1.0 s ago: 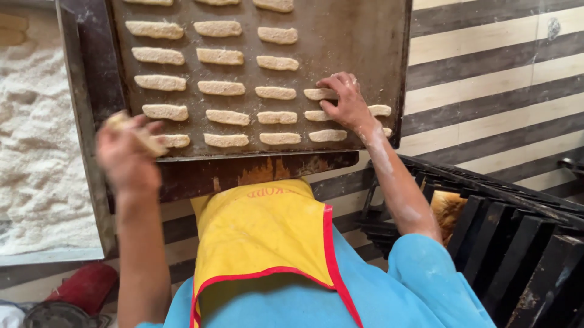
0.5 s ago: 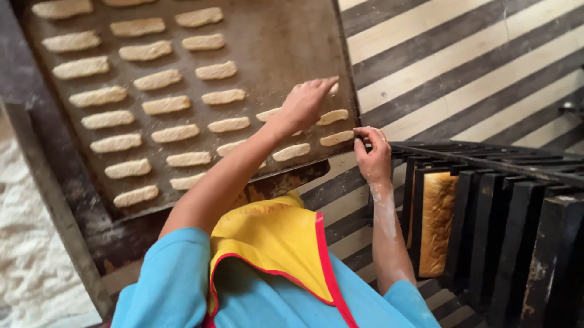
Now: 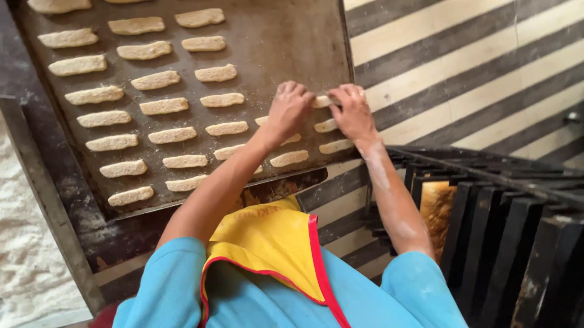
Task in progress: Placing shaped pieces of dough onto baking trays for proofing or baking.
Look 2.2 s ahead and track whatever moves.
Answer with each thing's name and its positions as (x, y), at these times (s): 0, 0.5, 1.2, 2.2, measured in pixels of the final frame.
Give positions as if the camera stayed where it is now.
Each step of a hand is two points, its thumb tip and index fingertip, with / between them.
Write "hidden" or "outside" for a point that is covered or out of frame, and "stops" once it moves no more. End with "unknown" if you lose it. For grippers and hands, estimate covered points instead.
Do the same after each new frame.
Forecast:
oblong floured dough piece: (321, 101) (356, 99) stops
left hand: (308, 103)/(311, 94) (201, 126)/(194, 109) (24, 306)/(6, 311) outside
right hand: (330, 106)/(330, 92) (301, 117)/(298, 98) (48, 226)/(40, 220) outside

